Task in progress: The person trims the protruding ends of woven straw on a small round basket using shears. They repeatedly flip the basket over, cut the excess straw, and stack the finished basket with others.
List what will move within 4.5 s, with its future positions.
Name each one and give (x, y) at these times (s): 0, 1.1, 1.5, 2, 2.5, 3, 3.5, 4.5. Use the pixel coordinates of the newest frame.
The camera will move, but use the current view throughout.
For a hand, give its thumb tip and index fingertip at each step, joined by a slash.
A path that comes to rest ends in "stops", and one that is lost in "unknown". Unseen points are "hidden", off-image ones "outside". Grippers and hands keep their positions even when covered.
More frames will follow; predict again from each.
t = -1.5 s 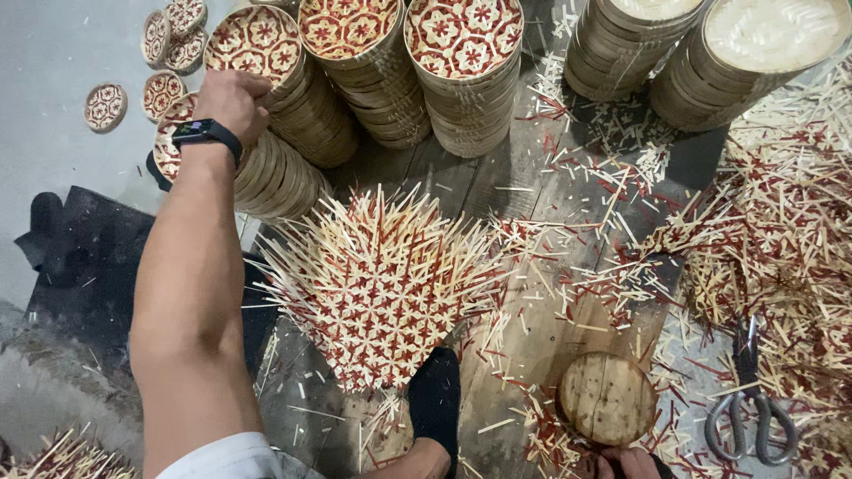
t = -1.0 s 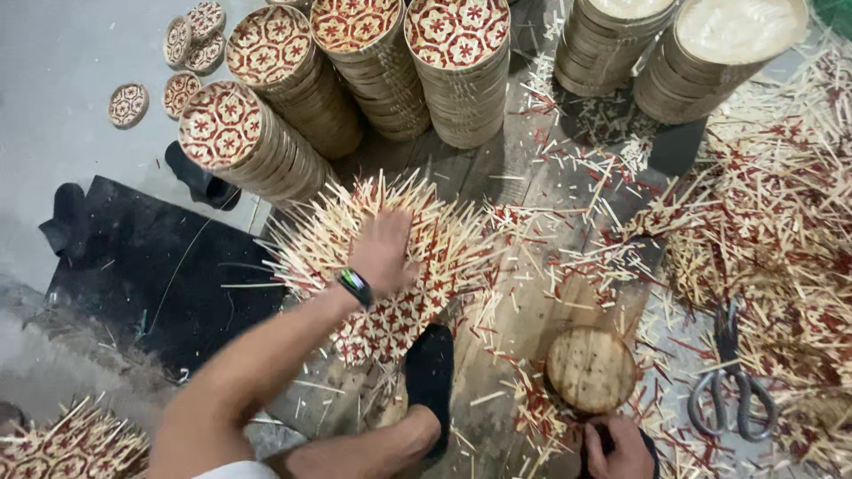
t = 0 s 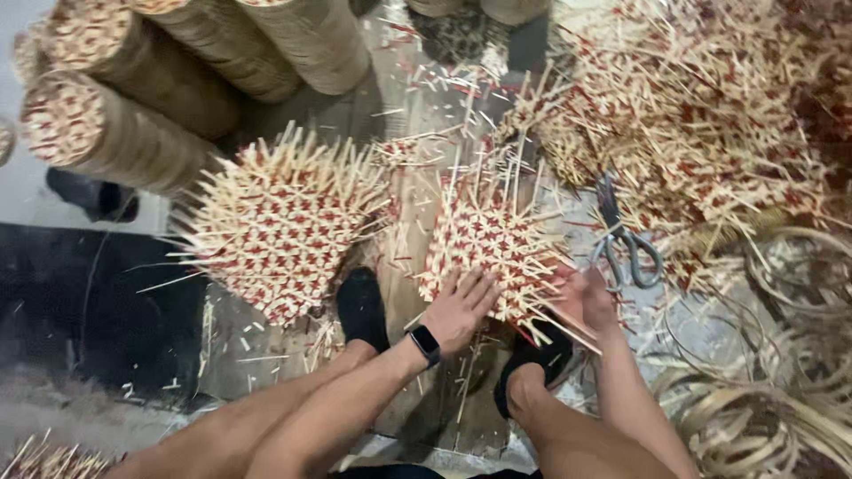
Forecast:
red and cream woven straw mat: (490, 250) (473, 265) (465, 263) (485, 264) (485, 264) (485, 264) (485, 264) (480, 259)
thin bamboo ring: hidden hidden (680, 406) (602, 301) (531, 365) (524, 349) (500, 294) (480, 258)
left hand: (474, 315)/(500, 281) (426, 270)/(414, 257) (426, 268)/(411, 254) (536, 249)/(545, 252) (491, 245)/(506, 286) (473, 232)/(479, 289) (456, 226)/(461, 235) (440, 242)/(436, 236)
right hand: (591, 266)/(548, 270) (520, 280)/(520, 274) (678, 357)/(686, 355) (596, 386)/(604, 376) (517, 330)/(511, 314) (496, 290)/(498, 283) (567, 245)/(552, 270) (517, 257)/(524, 253)

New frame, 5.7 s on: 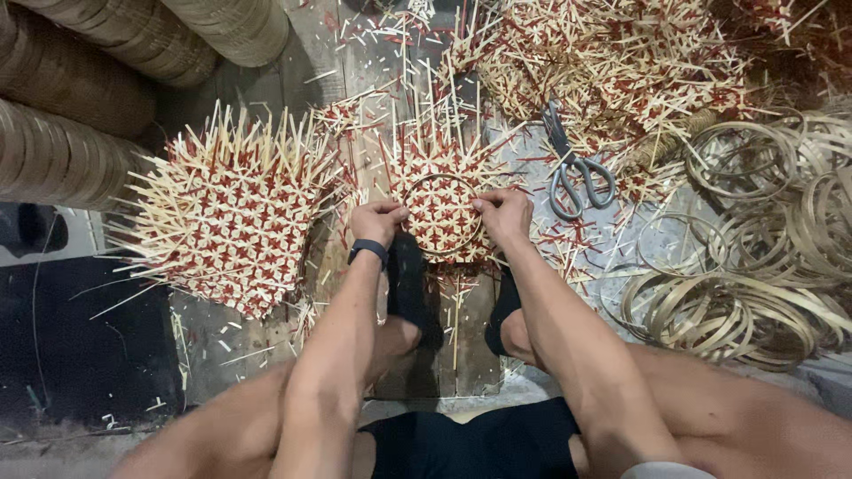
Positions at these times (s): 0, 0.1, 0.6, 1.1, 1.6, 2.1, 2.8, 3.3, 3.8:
red and cream woven straw mat: (442, 213) (443, 211) (444, 208) (453, 199) (452, 211) (447, 214) (433, 218) (450, 214) (456, 210)
left hand: (407, 209)/(398, 205) (408, 210)/(400, 204) (408, 210)/(401, 207) (445, 188)/(446, 174) (445, 173)/(440, 176) (444, 178)/(431, 182) (407, 202)/(405, 201) (451, 207)/(433, 162) (436, 243)/(450, 224)
right hand: (477, 203)/(481, 197) (478, 203)/(482, 197) (482, 202)/(486, 197) (445, 239)/(446, 266) (439, 248)/(442, 268) (471, 195)/(477, 206) (409, 181)/(428, 184) (523, 129)/(524, 132) (595, 196)/(597, 194)

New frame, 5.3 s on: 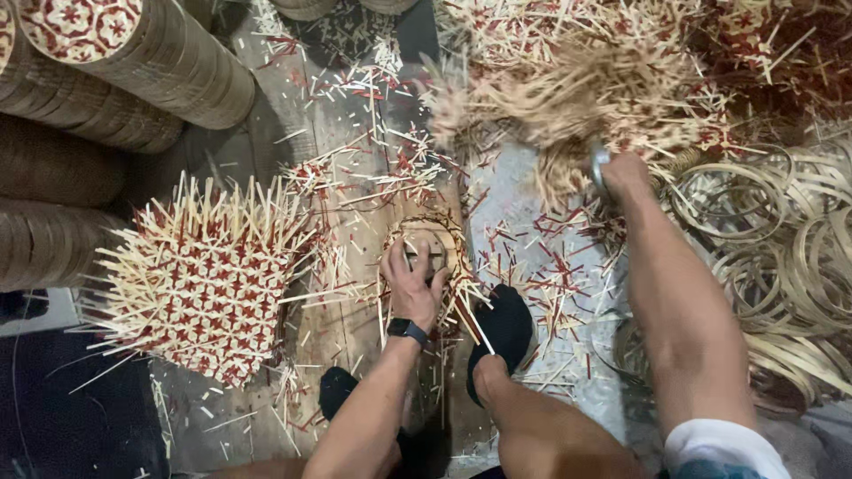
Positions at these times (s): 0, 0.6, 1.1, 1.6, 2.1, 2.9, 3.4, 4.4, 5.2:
round wooden mold: (426, 249) (436, 255) (433, 256) (434, 259) (436, 263) (426, 256) (424, 256) (428, 254) (434, 261)
metal shears: (599, 157) (503, 277) (491, 252) (482, 241) (494, 248) (498, 251) (494, 255) (502, 252) (471, 241)
left hand: (443, 272)/(426, 238) (460, 268)/(440, 241) (459, 269)/(443, 239) (453, 277)/(446, 245) (443, 288)/(446, 261) (441, 266)/(409, 227) (446, 272)/(415, 234) (448, 278)/(422, 241) (446, 282)/(424, 243)
right hand: (574, 170)/(597, 187) (509, 299)/(529, 283) (514, 274)/(529, 254) (519, 256)/(528, 244) (516, 255)/(529, 245) (514, 269)/(536, 251) (513, 264)/(526, 256) (517, 257)/(529, 237) (519, 239)/(526, 236)

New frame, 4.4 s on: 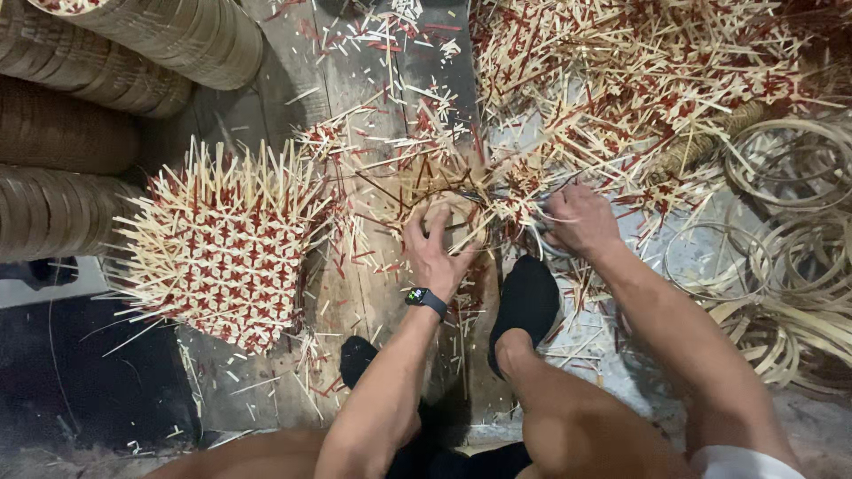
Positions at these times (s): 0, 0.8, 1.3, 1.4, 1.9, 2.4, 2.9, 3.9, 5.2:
red and cream woven straw mat: (449, 224) (454, 230) (448, 234) (449, 235) (454, 238) (453, 238) (464, 246) (465, 247) (463, 232)
round wooden mold: (450, 222) (456, 229) (450, 234) (450, 235) (458, 238) (456, 239) (466, 249) (464, 246) (472, 233)
metal shears: (530, 220) (496, 207) (496, 213) (497, 213) (502, 216) (619, 124) (593, 159) stops
clump of woven straw offcuts: (513, 193) (522, 201) (532, 218) (526, 212) (533, 216) (591, 112) hidden hidden hidden
left hand: (471, 247)/(443, 208) (468, 252)/(446, 210) (471, 256)/(461, 219) (471, 254)/(466, 218) (474, 263)/(479, 237) (471, 269)/(475, 237) (458, 204)/(452, 205) (431, 239)/(422, 236) (441, 212)/(442, 200)
right hand: (545, 225)/(560, 203) (549, 206)/(557, 202) (553, 206)/(559, 196) (551, 205)/(556, 197) (540, 201)/(549, 203) (616, 125)/(619, 138) (509, 233)/(518, 217) (498, 243)/(502, 249) (455, 256)/(486, 215)

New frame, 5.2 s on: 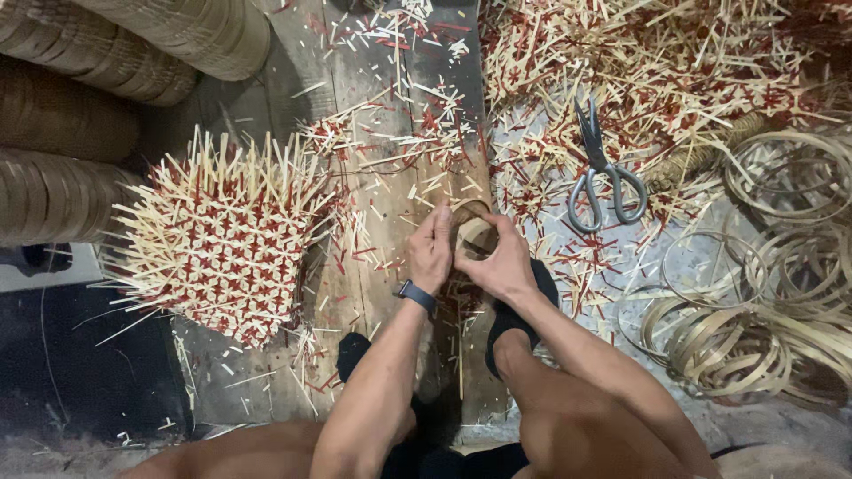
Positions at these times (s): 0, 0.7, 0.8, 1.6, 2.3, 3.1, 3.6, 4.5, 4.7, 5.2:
red and cream woven straw mat: (466, 233) (420, 221) (418, 224) (353, 29) stops
red and cream woven straw mat: hidden hidden hidden hidden (231, 242) (231, 228) (216, 209) (458, 214) (446, 223) (442, 230)
round wooden mold: (474, 234) (503, 256) (498, 262) (503, 270) (449, 222) (446, 214) (446, 214) hidden hidden hidden
thin bamboo ring: (466, 233) (420, 221) (418, 224) (353, 29) stops
left hand: (444, 212)/(445, 200) (439, 229)/(419, 203) (452, 249)/(443, 220) (370, 86)/(371, 59) (380, 226)/(360, 200) (300, 264)/(262, 239) (203, 252)/(199, 248) (418, 248)/(395, 225) (413, 239)/(400, 233) (401, 248)/(387, 247)
right hand: (457, 257)/(488, 217) (519, 263)/(517, 240) (515, 271)/(513, 247) (520, 276)/(515, 251) (477, 225)/(474, 229) (484, 234)/(481, 241) (482, 234)/(479, 239) (495, 233)/(494, 229) (488, 234)/(493, 223) (565, 223)/(567, 222)

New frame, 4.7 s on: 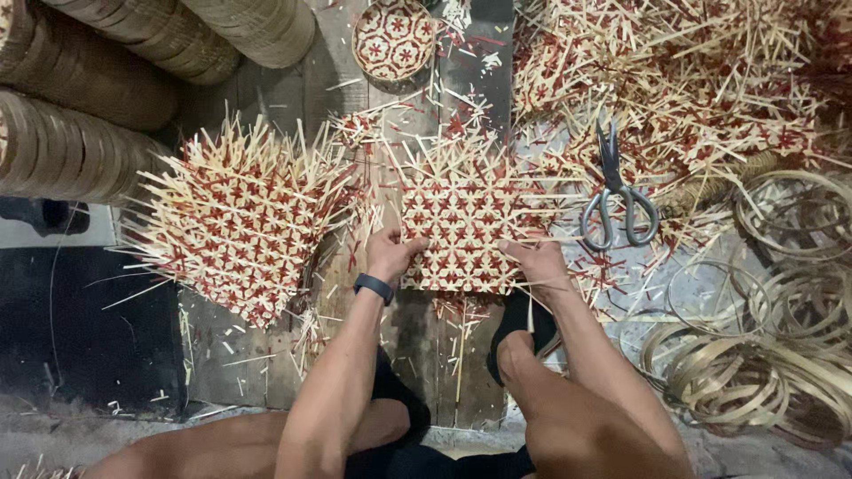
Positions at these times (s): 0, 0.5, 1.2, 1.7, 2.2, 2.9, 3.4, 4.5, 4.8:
thin bamboo ring: hidden hidden (611, 296) (548, 353) (501, 355) (453, 269) (457, 240) (461, 223) (463, 225)
left hand: (426, 242)/(413, 235) (413, 250)/(399, 248) (547, 276)/(552, 253) (489, 245)/(512, 279) (441, 208)/(463, 264) (426, 199)/(412, 231) (394, 182)/(404, 205) (421, 217)/(415, 211) (427, 222)/(418, 216)
right hand: (501, 244)/(507, 234) (577, 242)/(578, 241) (666, 298)/(651, 293) (515, 299)/(512, 282) (453, 284)/(462, 284) (497, 206)/(506, 242) (496, 229)/(496, 219) (500, 220)/(505, 217) (502, 223)/(508, 219)

